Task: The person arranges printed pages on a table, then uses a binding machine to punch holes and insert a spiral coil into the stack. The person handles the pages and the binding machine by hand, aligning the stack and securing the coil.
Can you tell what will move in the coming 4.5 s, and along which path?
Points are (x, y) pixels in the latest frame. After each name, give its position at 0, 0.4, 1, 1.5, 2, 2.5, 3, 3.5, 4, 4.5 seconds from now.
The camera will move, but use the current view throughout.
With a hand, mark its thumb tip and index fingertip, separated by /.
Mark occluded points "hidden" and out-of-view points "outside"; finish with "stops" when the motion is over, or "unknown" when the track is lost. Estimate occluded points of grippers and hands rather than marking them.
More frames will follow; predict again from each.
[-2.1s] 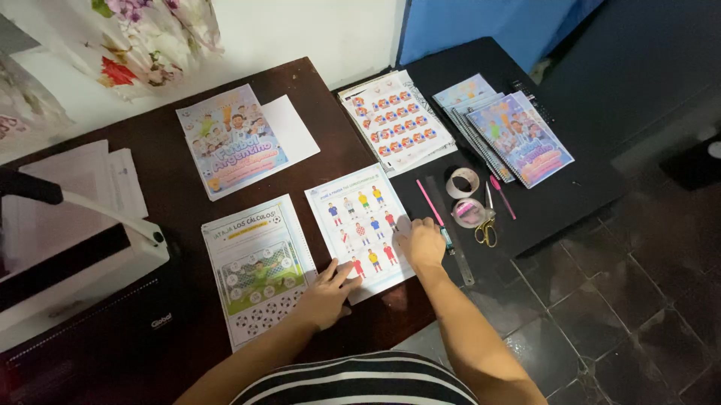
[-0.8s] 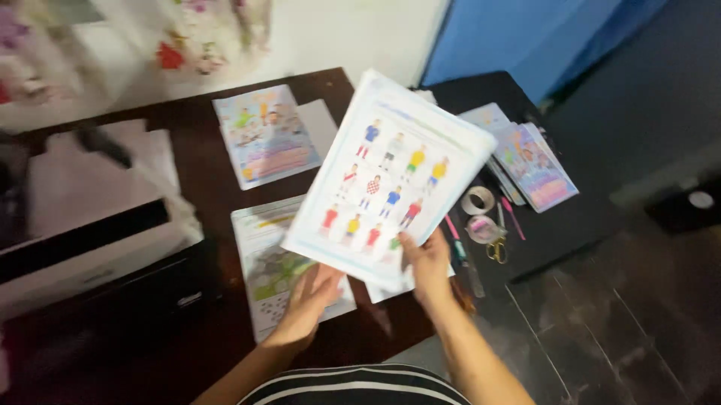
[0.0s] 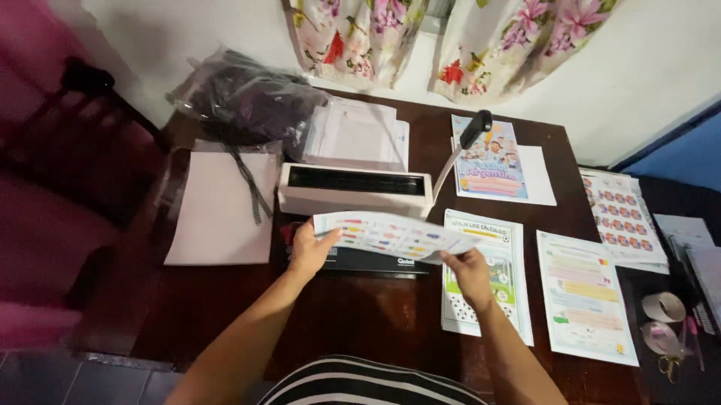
sheaf of pages with soccer jerseys on the front: (389, 236) (384, 239) (358, 264) (352, 256) (347, 259) (345, 261) (346, 264) (348, 261) (390, 274) (469, 275)
binding machine lever with black grip: (463, 144) (463, 144) (463, 144) (463, 144) (463, 144) (456, 155) (441, 288) (461, 147) (449, 150) (449, 150)
left hand: (338, 231)/(337, 222) (331, 253)/(326, 238) (313, 277)/(294, 253) (332, 308)/(331, 264) (340, 281)/(352, 258) (340, 286)/(351, 264) (344, 284)/(352, 263) (348, 280)/(353, 258) (356, 294)/(363, 283) (442, 274)/(432, 257)
right hand: (442, 253)/(439, 244) (432, 271)/(434, 262) (414, 285)/(427, 266) (404, 276)/(418, 258) (402, 277)/(417, 257) (465, 143)/(470, 139) (433, 318)/(450, 291) (466, 132)/(470, 112) (510, 296)/(515, 284) (513, 313)/(520, 295)

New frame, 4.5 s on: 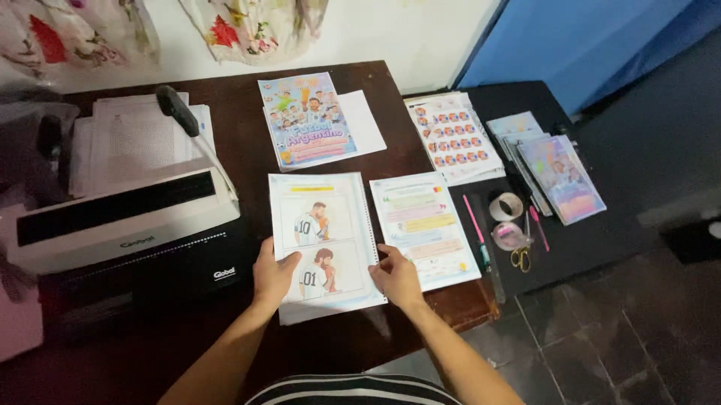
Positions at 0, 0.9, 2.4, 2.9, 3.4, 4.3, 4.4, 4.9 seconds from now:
sheaf of pages with colored text boxes on the front: (422, 231) (422, 231) (422, 231) (422, 231) (422, 231) (435, 233) (435, 233) (446, 219)
left hand: (298, 253)/(285, 238) (388, 288)/(409, 268) (402, 300)/(412, 273) (402, 299)/(409, 276) (401, 301)/(409, 276) (402, 300)/(409, 275) (402, 298)/(409, 274) (389, 282)/(386, 265)
right hand: (372, 269)/(379, 248) (452, 248)/(474, 241) (436, 194)/(440, 174) (441, 193)/(445, 176) (444, 185)/(446, 175) (440, 183)/(436, 175) (439, 180)/(437, 176) (482, 169)/(480, 159)

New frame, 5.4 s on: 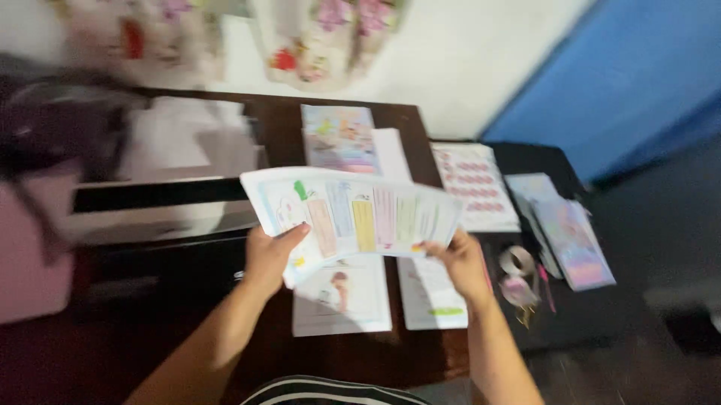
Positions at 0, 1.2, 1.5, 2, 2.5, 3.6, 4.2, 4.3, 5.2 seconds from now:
sheaf of pages with colored text boxes on the front: (358, 219) (239, 257) (235, 288) (213, 273) (205, 271) (192, 279) stops
binding machine lever with black grip: (258, 152) (258, 152) (258, 152) (258, 152) (258, 152) (283, 169) (290, 279) (296, 291) (266, 140)
left hand: (306, 230)/(304, 220) (177, 285)/(172, 267) (183, 319)/(172, 301) (145, 306)/(122, 296) (183, 301)/(182, 278) (187, 308)/(196, 278) (184, 303)/(191, 279) (183, 303)/(192, 278) (187, 309)/(195, 279)
right hand: (428, 245)/(425, 230) (294, 284)/(311, 269) (289, 296)/(312, 270) (267, 280)/(287, 258) (267, 278)/(289, 255) (299, 170)/(312, 174) (294, 310)/(299, 278) (294, 327)/(306, 291) (269, 138)/(299, 107)

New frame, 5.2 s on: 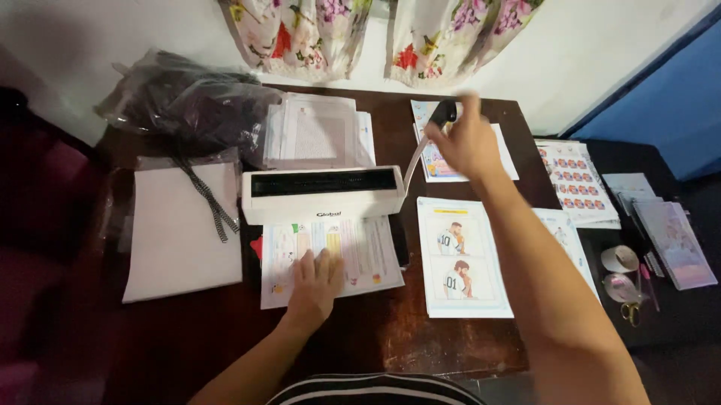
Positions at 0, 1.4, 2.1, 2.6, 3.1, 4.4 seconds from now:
sheaf of pages with colored text boxes on the front: (330, 259) (452, 263) stops
sheaf of pages with a maze on the front: (567, 242) (567, 242) (567, 242) (567, 242) (567, 242) (555, 255)
left hand: (331, 283)/(338, 257) (428, 266)/(416, 238) (500, 334)/(514, 310) (497, 334)/(513, 310) (501, 329)/(516, 309) (500, 336)/(496, 311)
right hand: (430, 129)/(462, 100) (552, 257)/(554, 241) (538, 235)/(539, 215) (537, 229)/(545, 216) (539, 227)/(545, 216) (552, 294)/(552, 267)

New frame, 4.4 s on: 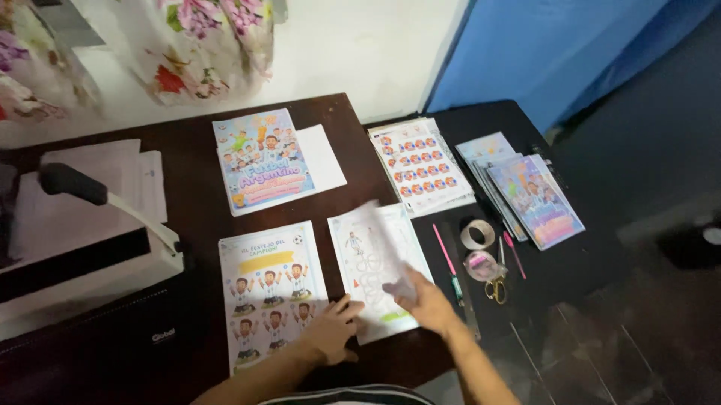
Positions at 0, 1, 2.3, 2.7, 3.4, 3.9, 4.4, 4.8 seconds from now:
sheaf of pages with a maze on the front: (381, 264) (203, 272) (164, 354) (146, 334) (119, 336) (112, 345) (112, 343) (100, 355)
binding machine lever with black grip: (105, 196) (105, 196) (105, 196) (105, 196) (105, 196) (105, 196) (188, 280) (227, 325)
left hand: (352, 362)/(353, 332) (117, 308)/(118, 293) (111, 394)/(96, 371) (87, 373)/(55, 354) (99, 382)/(94, 354) (126, 385)/(114, 348) (109, 378)/(114, 350) (100, 381)/(102, 357)
right hand: (395, 303)/(396, 270) (313, 260)/(313, 228) (218, 362)/(247, 317) (204, 328)/(228, 296) (191, 332)/(214, 297) (125, 181)/(132, 146) (180, 290)/(182, 275) (217, 362)/(219, 321)

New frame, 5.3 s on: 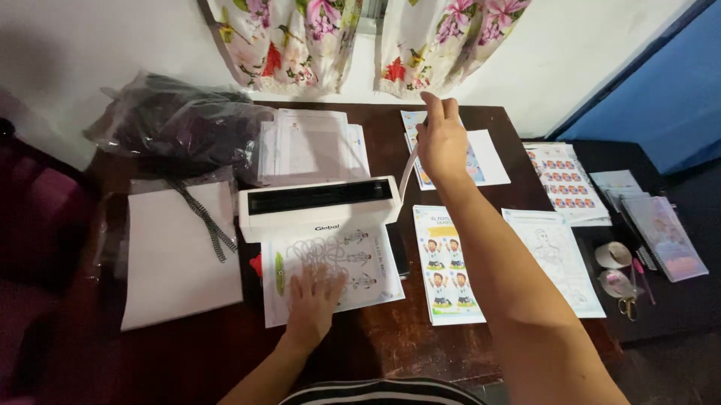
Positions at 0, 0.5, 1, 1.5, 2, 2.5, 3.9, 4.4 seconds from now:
sheaf of pages with a maze on the front: (330, 272) (391, 266) (433, 259) (459, 264) stops
sheaf of footballer coloring pages: (553, 261) (553, 261) (553, 261) (553, 261) (553, 261) (555, 262) (550, 210) (394, 223)
left hand: (330, 306)/(341, 274) (367, 299)/(356, 295) (418, 263)/(409, 256) (487, 281)/(485, 252) (513, 327)/(524, 304) (516, 326)/(526, 301) (469, 219)/(453, 205) (338, 228)/(333, 222)
right hand: (422, 127)/(426, 95) (530, 303)/(535, 275) (585, 334)/(584, 314) (555, 246)/(557, 231) (537, 231)/(542, 216) (545, 220)/(536, 213) (600, 217)/(603, 209) (429, 236)/(427, 231)

